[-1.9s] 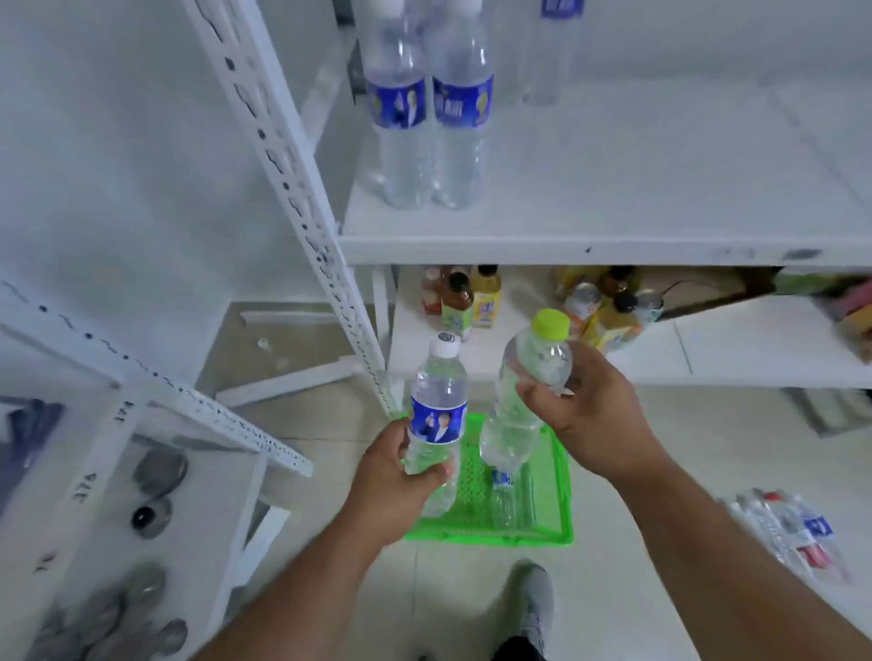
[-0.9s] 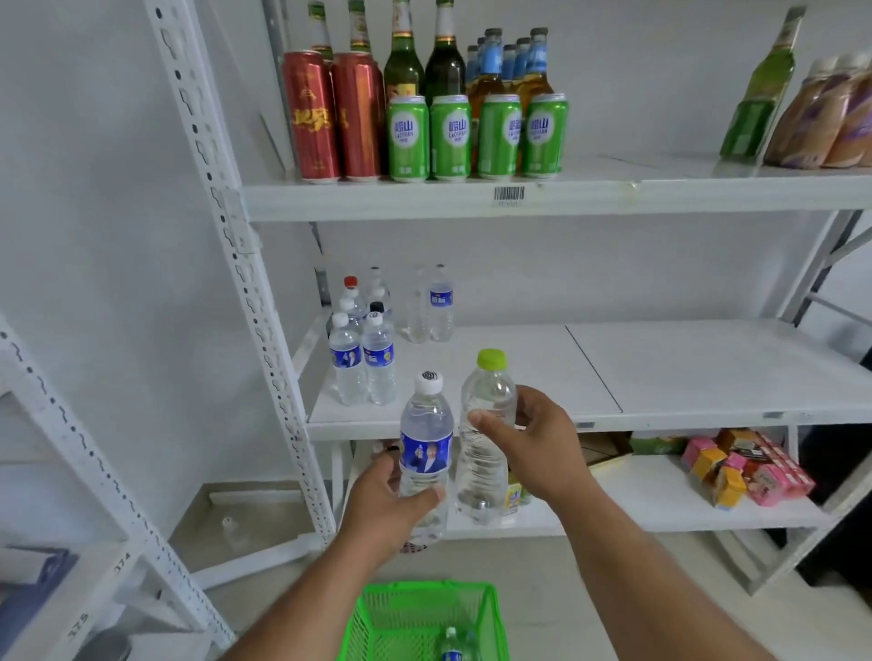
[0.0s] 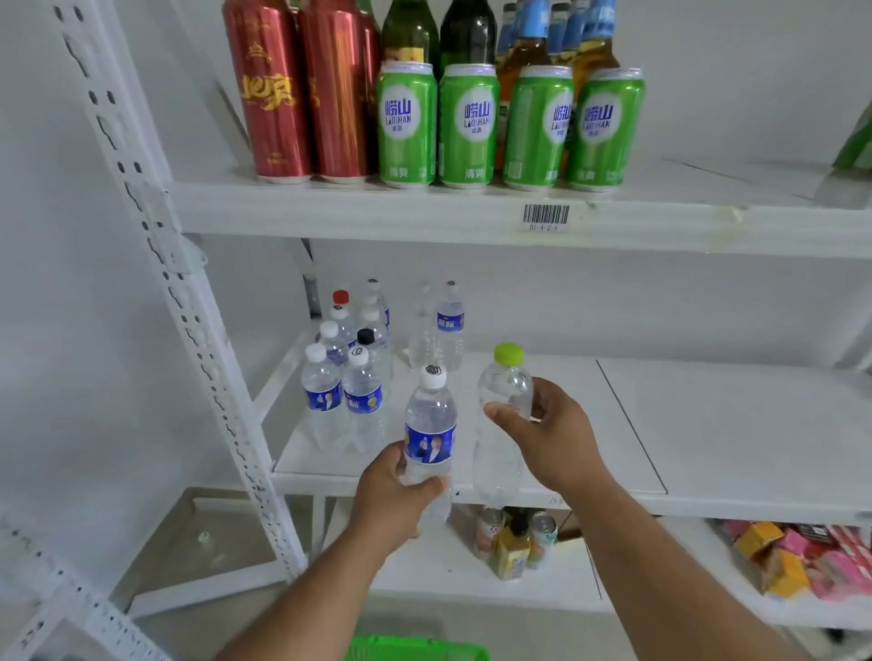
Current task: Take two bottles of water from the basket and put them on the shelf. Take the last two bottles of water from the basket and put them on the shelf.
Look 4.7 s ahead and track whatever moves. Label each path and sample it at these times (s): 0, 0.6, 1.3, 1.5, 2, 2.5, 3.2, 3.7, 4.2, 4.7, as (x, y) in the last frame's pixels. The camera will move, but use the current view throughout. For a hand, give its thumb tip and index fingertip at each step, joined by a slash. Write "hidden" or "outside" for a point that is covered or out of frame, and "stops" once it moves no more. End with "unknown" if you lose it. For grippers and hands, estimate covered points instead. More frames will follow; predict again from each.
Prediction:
white-capped water bottle with blue label: (429, 444) (428, 378) (427, 343) (425, 338) stops
clear water bottle with green cap: (501, 423) (471, 353) (459, 334) (458, 331) (453, 332) (453, 338) stops
left hand: (444, 475)/(429, 453) (439, 402)/(426, 387) (439, 363)/(431, 355) (437, 358)/(429, 351) (433, 357)/(420, 342) (433, 367)/(407, 352) (422, 433)/(424, 401) (422, 532)/(426, 483) outside/(409, 641) outside
right hand: (491, 404)/(506, 388) (464, 342)/(473, 338) (452, 326)/(458, 323) (451, 325)/(457, 322) (447, 329)/(453, 324) (448, 347)/(464, 332) (451, 425)/(467, 400) (456, 523)/(474, 482) outside/(493, 640) outside

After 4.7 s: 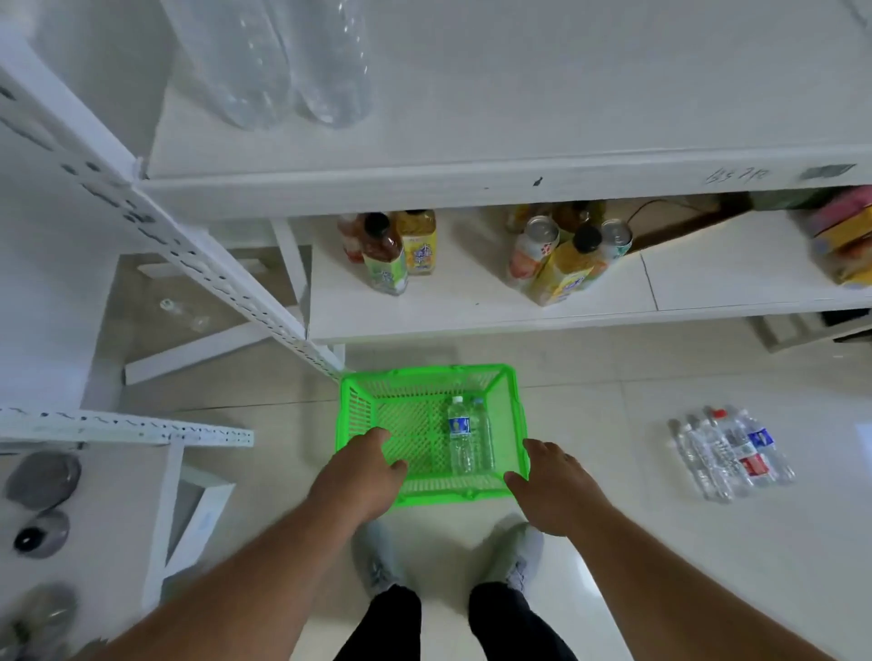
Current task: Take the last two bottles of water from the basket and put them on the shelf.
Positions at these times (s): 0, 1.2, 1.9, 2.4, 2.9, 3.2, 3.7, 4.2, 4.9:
white-capped water bottle with blue label: (459, 435) (459, 435) (428, 436) (419, 420) (352, 514) outside hidden hidden outside
clear water bottle with blue cap: (482, 435) (482, 435) (451, 436) (464, 409) (513, 501) hidden hidden hidden hidden
left hand: (404, 460)/(385, 431) (445, 449)/(429, 441) (437, 452)/(430, 448) (432, 445)/(420, 437) (386, 560)/(364, 516) outside unknown
right hand: (506, 469)/(527, 444) (472, 424)/(478, 418) (442, 421)/(452, 423) (456, 392)/(470, 398) (489, 455)/(510, 426) unknown

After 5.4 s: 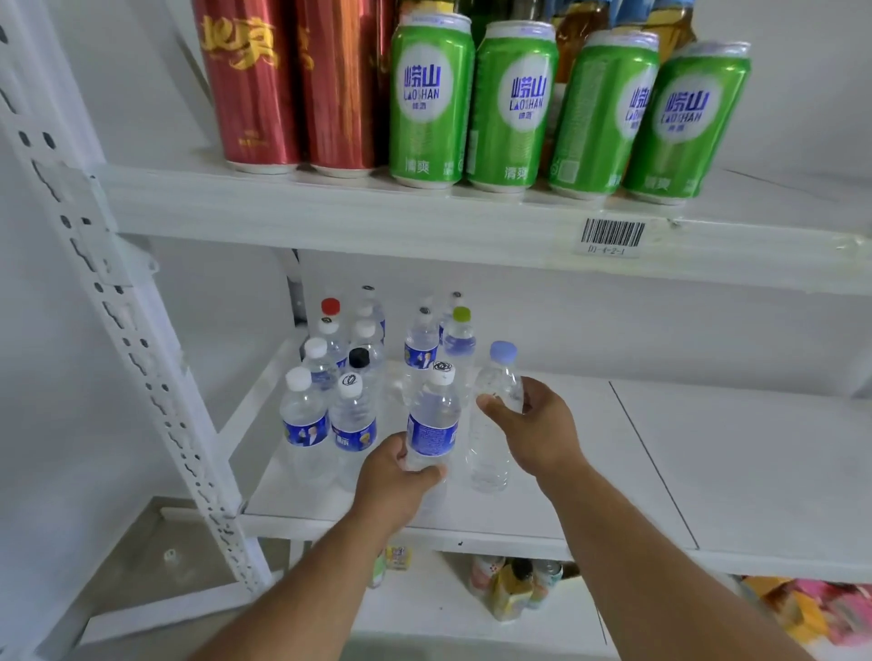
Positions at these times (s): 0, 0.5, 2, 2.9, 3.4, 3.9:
white-capped water bottle with blue label: (432, 435) (431, 397) (421, 381) (420, 384) (420, 384) hidden
clear water bottle with blue cap: (493, 416) (479, 387) (462, 379) (457, 388) (457, 388) hidden
left hand: (444, 466)/(426, 443) (443, 420)/(419, 400) (433, 403)/(412, 381) (460, 483)/(449, 433) outside/(604, 595) outside
right hand: (483, 395)/(494, 399) (471, 376)/(479, 375) (455, 382)/(469, 363) (487, 466)/(517, 440) outside/(703, 642) outside

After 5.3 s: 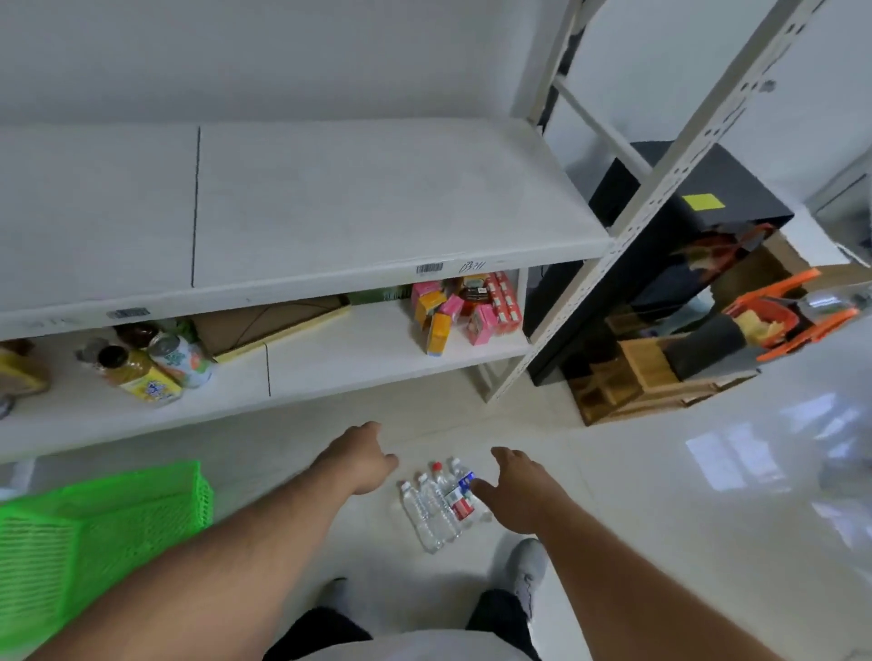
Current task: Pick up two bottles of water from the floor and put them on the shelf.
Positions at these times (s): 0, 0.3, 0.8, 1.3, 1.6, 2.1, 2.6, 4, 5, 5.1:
unlabelled water bottle with white cap: (420, 518) (420, 518) (420, 518) (420, 518) (420, 518) (404, 526) (385, 522) outside outside outside
unlabelled water bottle with white cap: (437, 510) (437, 510) (437, 510) (437, 510) (437, 510) (423, 519) (407, 505) outside outside outside
left hand: (397, 454)/(374, 419) (440, 466)/(406, 452) (420, 517)/(396, 515) (424, 529)/(407, 528) (422, 526)/(403, 529) (416, 532)/(409, 536) (400, 531)/(391, 535) outside outside outside
right hand: (474, 477)/(495, 453) (507, 455)/(512, 439) (458, 483)/(460, 483) (436, 505)/(433, 496) (427, 498)/(429, 488) (409, 509)/(420, 507) (395, 498)/(406, 492) outside outside outside

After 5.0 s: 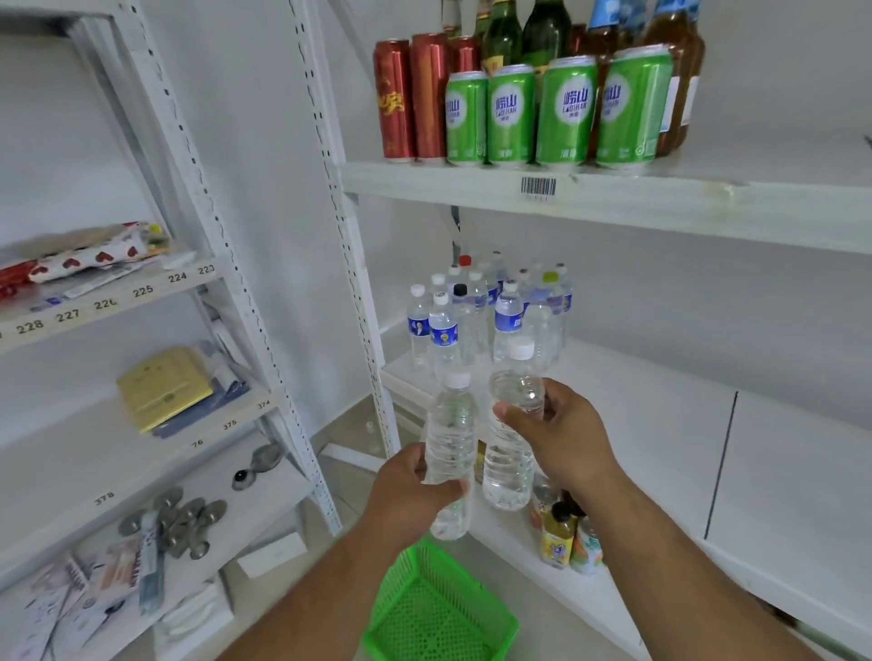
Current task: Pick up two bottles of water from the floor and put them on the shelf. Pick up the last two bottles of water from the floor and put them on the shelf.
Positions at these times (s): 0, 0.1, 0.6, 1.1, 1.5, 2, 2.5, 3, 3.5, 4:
unlabelled water bottle with white cap: (451, 454) (454, 432) (469, 374) (466, 343) (481, 339) (494, 340) stops
unlabelled water bottle with white cap: (512, 424) (514, 404) (522, 363) (505, 341) (514, 333) (518, 337) (523, 344) stops
left hand: (467, 486)/(452, 456) (468, 461)/(453, 437) (478, 400)/(471, 382) (470, 370)/(467, 353) (486, 362)/(484, 349) (498, 360)/(496, 343) (500, 357)/(495, 335) (478, 374)/(478, 350) (470, 425)/(494, 403) outside/(580, 624)
right hand: (500, 406)/(508, 391) (502, 387)/(511, 374) (512, 348)/(525, 340) (498, 327)/(509, 322) (505, 325)/(515, 320) (508, 331)/(519, 323) (511, 344)/(528, 326) (504, 362)/(541, 358) (501, 424)/(543, 408) outside

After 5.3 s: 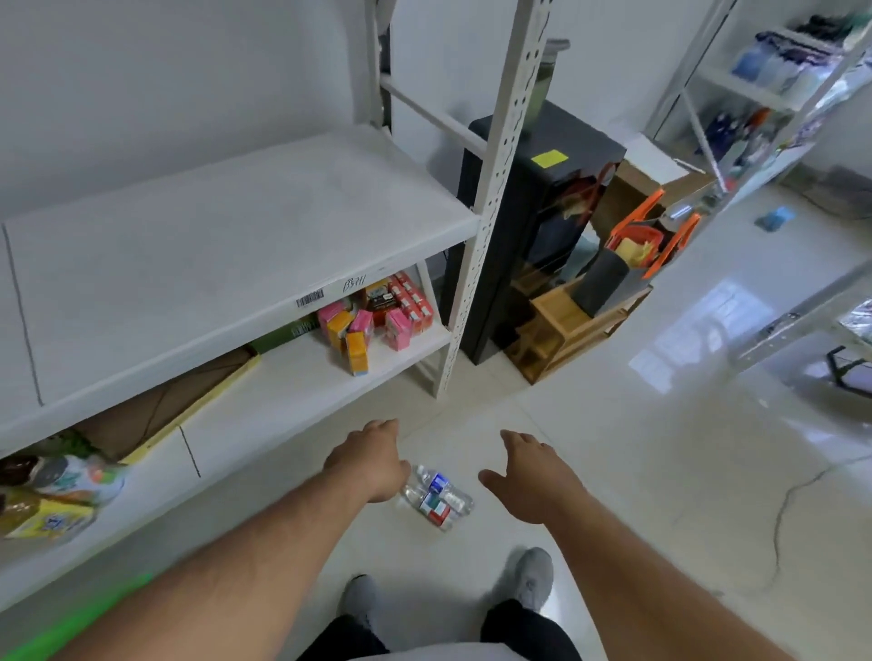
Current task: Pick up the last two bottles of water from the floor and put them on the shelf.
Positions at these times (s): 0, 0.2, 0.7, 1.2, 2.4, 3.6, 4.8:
water bottle with red cap: (429, 504) (429, 504) (429, 504) (429, 504) (427, 502) (231, 628) outside
white-capped water bottle with blue label: (444, 489) (444, 489) (444, 489) (444, 489) (443, 490) (296, 506) hidden
left hand: (408, 458)/(391, 415) (427, 442)/(398, 408) (463, 490)/(411, 473) (444, 527)/(401, 527) (443, 500)/(435, 509) (319, 615)/(259, 629) outside
right hand: (479, 465)/(503, 424) (492, 430)/(501, 391) (522, 423)/(518, 393) (493, 457)/(483, 421) (429, 484)/(441, 483) (263, 509)/(239, 474) unknown

